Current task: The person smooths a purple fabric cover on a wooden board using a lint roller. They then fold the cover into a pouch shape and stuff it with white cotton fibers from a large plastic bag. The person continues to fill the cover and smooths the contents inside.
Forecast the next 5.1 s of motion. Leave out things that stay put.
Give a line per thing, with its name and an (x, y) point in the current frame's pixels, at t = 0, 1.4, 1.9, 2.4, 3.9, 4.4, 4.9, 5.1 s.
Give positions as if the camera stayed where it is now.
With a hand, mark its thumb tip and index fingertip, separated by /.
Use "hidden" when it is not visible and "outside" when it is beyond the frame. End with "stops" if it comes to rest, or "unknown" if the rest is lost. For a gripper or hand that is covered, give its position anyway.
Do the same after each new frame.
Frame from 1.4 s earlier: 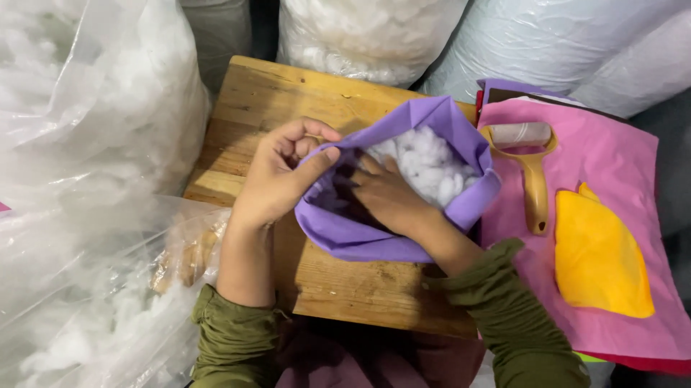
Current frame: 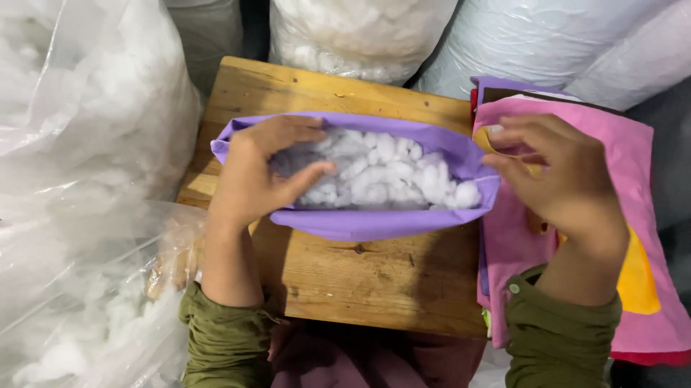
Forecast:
purple fabric cushion cover: (362, 176) (381, 194) (376, 187) (381, 187) (374, 193) stops
handful of white cotton stuffing: hidden hidden hidden hidden hidden (78, 349) (98, 353) (66, 376)
left hand: (330, 162)/(320, 138) (342, 210)/(347, 168) (347, 235)/(367, 167) (357, 214)/(360, 176) (297, 352)/(289, 332) outside outside outside
right hand: (485, 165)/(487, 145) (416, 211)/(396, 170) (412, 202)/(400, 191) (388, 192)/(383, 156) (314, 241)/(299, 223) (128, 348)/(52, 318) (124, 362)/(115, 363) (122, 359)/(87, 367)

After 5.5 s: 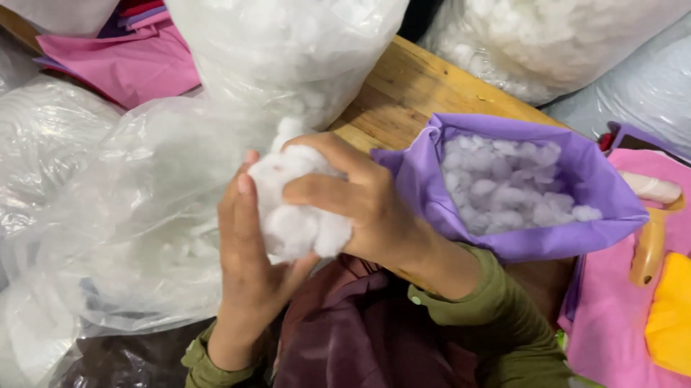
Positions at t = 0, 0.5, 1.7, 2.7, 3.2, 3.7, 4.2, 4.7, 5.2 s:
handful of white cotton stuffing: (299, 200) (591, 176) (558, 175) (503, 159) (492, 146) (531, 169) (508, 147) (516, 160) (535, 175)
left hand: (322, 242)/(245, 181) (518, 190)/(586, 160) (541, 170)/(531, 157) (511, 138)/(513, 124) (521, 119)/(507, 120) (549, 170)/(567, 149) (520, 144)/(529, 135) (507, 158)/(545, 125) (513, 168)/(536, 166)
right hand: (287, 206)/(290, 197) (573, 182)/(595, 165) (641, 212)/(621, 188) (528, 202)/(516, 196) (506, 210)/(505, 187) (533, 183)/(541, 168) (504, 189)/(520, 170) (531, 178)/(527, 180) (540, 180)/(547, 177)

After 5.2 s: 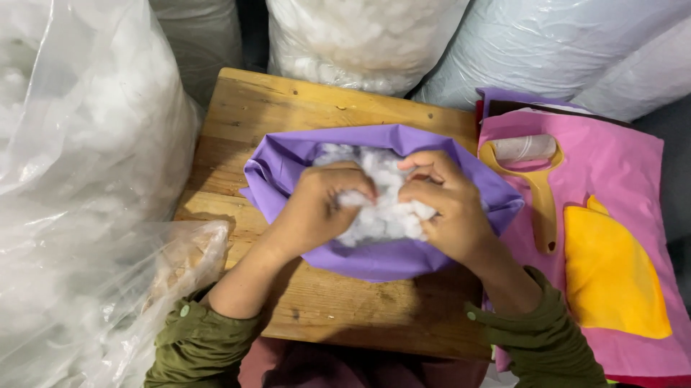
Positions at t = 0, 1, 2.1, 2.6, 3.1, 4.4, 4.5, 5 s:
handful of white cotton stuffing: (383, 205) (387, 188) hidden hidden hidden hidden hidden hidden
left hand: (359, 204)/(377, 198) (346, 200)/(338, 178) (347, 233)/(362, 192) (352, 207)/(360, 189) (353, 216)/(347, 176) (369, 225)/(376, 182) (357, 211)/(368, 173) (268, 177)/(258, 166)
right hand: (398, 202)/(398, 200) (438, 186)/(435, 155) (428, 215)/(405, 197) (412, 200)/(401, 189) (391, 209)/(388, 178) (394, 234)/(377, 190) (414, 222)/(397, 184) (498, 228)/(482, 187)

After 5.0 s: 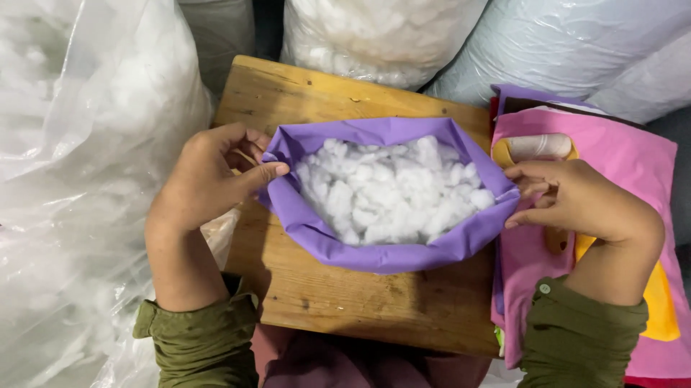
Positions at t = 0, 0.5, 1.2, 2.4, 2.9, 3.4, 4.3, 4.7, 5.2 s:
purple fabric cushion cover: (389, 194) (403, 162) (406, 188) (393, 201) (389, 203) (409, 214) (397, 218) (395, 222) (393, 233)
left hand: (285, 169)/(275, 157) (242, 98)/(249, 129) (236, 102)/(264, 98) (369, 197)/(365, 145) (266, 179)/(268, 181) (300, 179)/(327, 188) (301, 158)/(322, 185) (339, 173)/(337, 163) (293, 197)/(308, 186)
right hand: (511, 228)/(496, 186) (553, 152)/(544, 143) (583, 155)/(575, 146) (426, 225)/(417, 175) (508, 196)/(496, 184) (481, 206)/(474, 200) (472, 183)/(467, 177) (466, 166)/(462, 160) (478, 205)/(464, 196)

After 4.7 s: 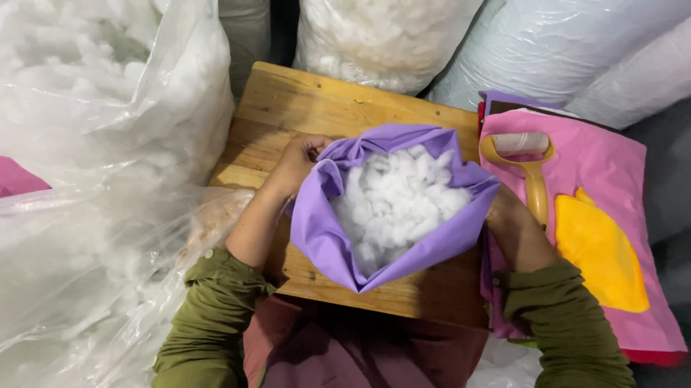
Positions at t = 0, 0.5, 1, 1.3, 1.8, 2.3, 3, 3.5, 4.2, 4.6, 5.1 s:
purple fabric cushion cover: (393, 205) (392, 210) (402, 201) (428, 157) (423, 170) (435, 91) (389, 189) (376, 185) (377, 185) (381, 191) (385, 189)
left hand: (345, 161)/(343, 153) (305, 178)/(317, 171) (304, 199)/(304, 175) (241, 158)/(256, 121) (236, 86)/(278, 56) (223, 175)/(268, 176) (407, 218)/(441, 174) (371, 170)/(339, 125) (363, 151)/(337, 102) (381, 158)/(373, 119) (388, 128)/(379, 87)
right hand: (457, 163)/(454, 157) (467, 193)/(455, 186) (503, 190)/(504, 169) (610, 160)/(619, 131) (655, 93)/(626, 74) (630, 230)/(607, 202) (486, 118)/(477, 94) (377, 102)/(371, 77) (382, 144)/(381, 115) (395, 139)/(400, 112) (419, 117)/(432, 84)

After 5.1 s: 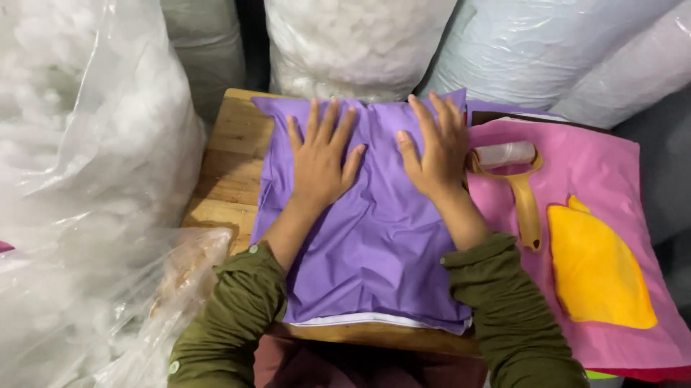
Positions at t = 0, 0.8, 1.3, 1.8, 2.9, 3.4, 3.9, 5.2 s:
purple fabric cushion cover: (369, 212) (369, 211) (372, 213) (368, 209) (439, 144) (340, 179) (359, 197) (364, 199)
left hand: (364, 151)/(351, 110) (291, 107)/(258, 97) (351, 136)/(316, 108) (367, 163)/(358, 124) (395, 200)/(357, 141) (405, 316)/(437, 289) (356, 164)/(347, 119) (308, 116)/(274, 94)
right hand: (396, 137)/(406, 103) (435, 114)/(452, 98) (400, 134)/(414, 104) (376, 159)/(380, 128) (488, 116)/(526, 30) (365, 169)/(349, 143) (362, 155)/(364, 120) (425, 115)/(430, 102)

